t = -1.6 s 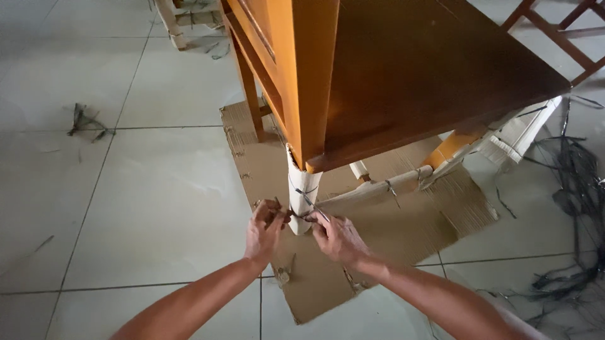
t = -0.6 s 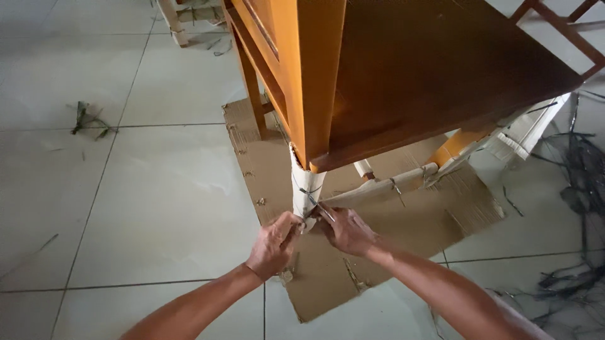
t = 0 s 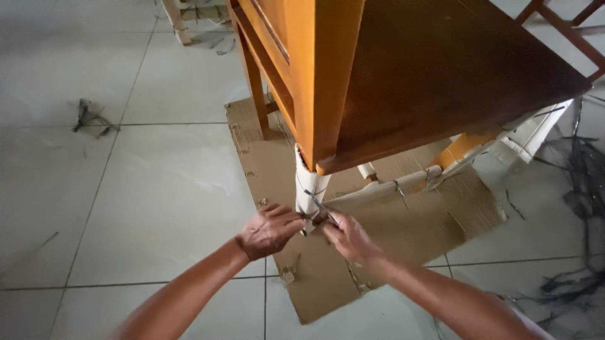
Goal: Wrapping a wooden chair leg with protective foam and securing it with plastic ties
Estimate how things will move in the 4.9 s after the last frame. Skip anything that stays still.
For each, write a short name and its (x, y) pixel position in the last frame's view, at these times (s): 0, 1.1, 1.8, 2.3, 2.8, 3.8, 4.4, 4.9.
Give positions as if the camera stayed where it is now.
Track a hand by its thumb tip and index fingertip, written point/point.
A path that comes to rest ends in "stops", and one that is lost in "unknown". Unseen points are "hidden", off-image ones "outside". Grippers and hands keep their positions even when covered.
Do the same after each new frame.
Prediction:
left hand: (300, 224)/(298, 227) (298, 217)/(302, 218) (303, 215)/(303, 216) (304, 217)/(303, 216) (300, 221)/(303, 220) (298, 218)/(301, 218) (298, 213)/(294, 211) (291, 241)/(287, 245)
right hand: (320, 225)/(316, 226) (306, 225)/(308, 226) (310, 222)/(313, 218) (307, 223)/(310, 219) (308, 223)/(307, 221) (313, 225)/(315, 223) (327, 243)/(325, 238) (329, 285)/(331, 283)

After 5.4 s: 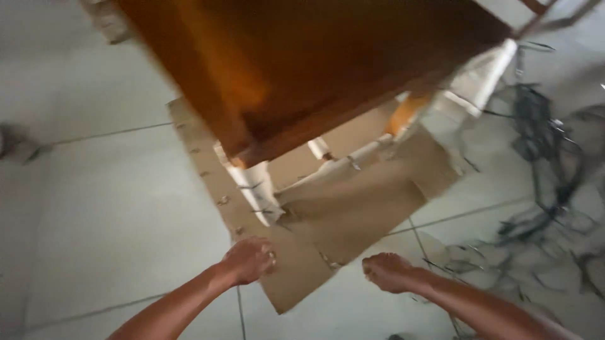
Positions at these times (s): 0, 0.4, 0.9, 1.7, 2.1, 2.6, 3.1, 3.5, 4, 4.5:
dark plastic tie: hidden (412, 297) (415, 294) (371, 266) (333, 253) (334, 202) (289, 215) (290, 218) (288, 218) (279, 217)
left hand: (269, 262)/(266, 263) (299, 266)/(307, 261) (318, 257)/(324, 255) (351, 261)/(363, 239) (315, 252)/(315, 259) (263, 228)/(253, 207) (276, 222)/(269, 195) (261, 208)/(264, 191) (250, 207)/(258, 213) (254, 204)/(254, 207)
right hand: (369, 274)/(374, 276) (425, 261)/(425, 262) (441, 266)/(442, 266) (371, 264)/(374, 261) (342, 255)/(340, 257) (332, 206)/(336, 211) (280, 211)/(302, 198) (285, 219)/(286, 209) (299, 207)/(292, 206) (296, 197)/(293, 203)

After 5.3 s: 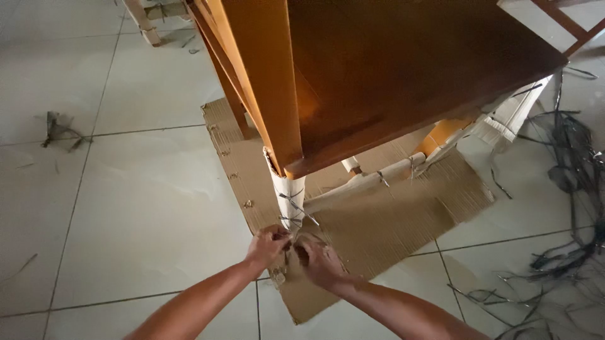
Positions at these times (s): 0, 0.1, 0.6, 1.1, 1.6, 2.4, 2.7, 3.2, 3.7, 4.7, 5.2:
dark plastic tie: (290, 242) (289, 243) (291, 245) (293, 243) (291, 238) (291, 234) (293, 233) (294, 231) (291, 231) (292, 226) (289, 224)
left hand: (285, 241)/(291, 239) (280, 245)/(291, 239) (291, 246)/(293, 248) (283, 249)/(285, 251) (289, 243)/(290, 243) (284, 234)/(283, 230) (290, 232)/(289, 234) (292, 231)/(290, 233) (289, 240)/(291, 230) (270, 230)/(274, 231) (273, 211)/(275, 214)
right hand: (300, 252)/(298, 246) (296, 251)/(296, 246) (297, 265)/(292, 258) (297, 230)/(295, 236) (293, 241)/(294, 238) (296, 234)/(293, 234) (293, 235)/(292, 235) (296, 233)/(294, 236) (297, 237)/(294, 236) (312, 238)/(303, 223) (305, 240)/(298, 233)

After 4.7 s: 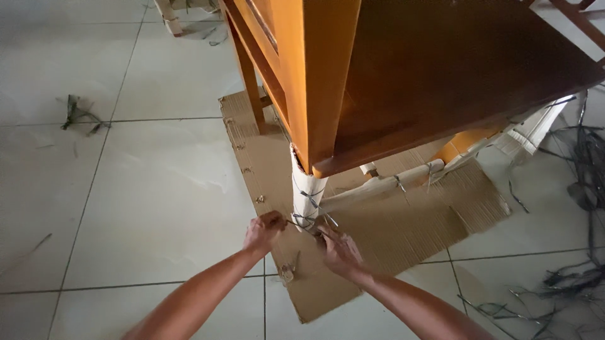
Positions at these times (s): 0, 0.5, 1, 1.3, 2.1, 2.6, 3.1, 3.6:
dark plastic tie: (302, 228) (299, 226) (297, 226) (301, 234) (304, 243) (307, 247) (305, 241) (301, 233)
left hand: (279, 230)/(282, 231) (283, 211)/(285, 215) (279, 213)/(280, 219) (278, 239)/(285, 238) (298, 249)/(307, 250) (302, 256)/(308, 254) (294, 255)/(299, 252) (290, 230)/(294, 236)
right hand: (322, 241)/(313, 226) (314, 243)/(307, 235) (321, 248)/(311, 238) (325, 253)/(318, 249) (312, 243)/(312, 237) (305, 240)/(306, 235) (304, 240)/(302, 236) (306, 238)/(300, 232)

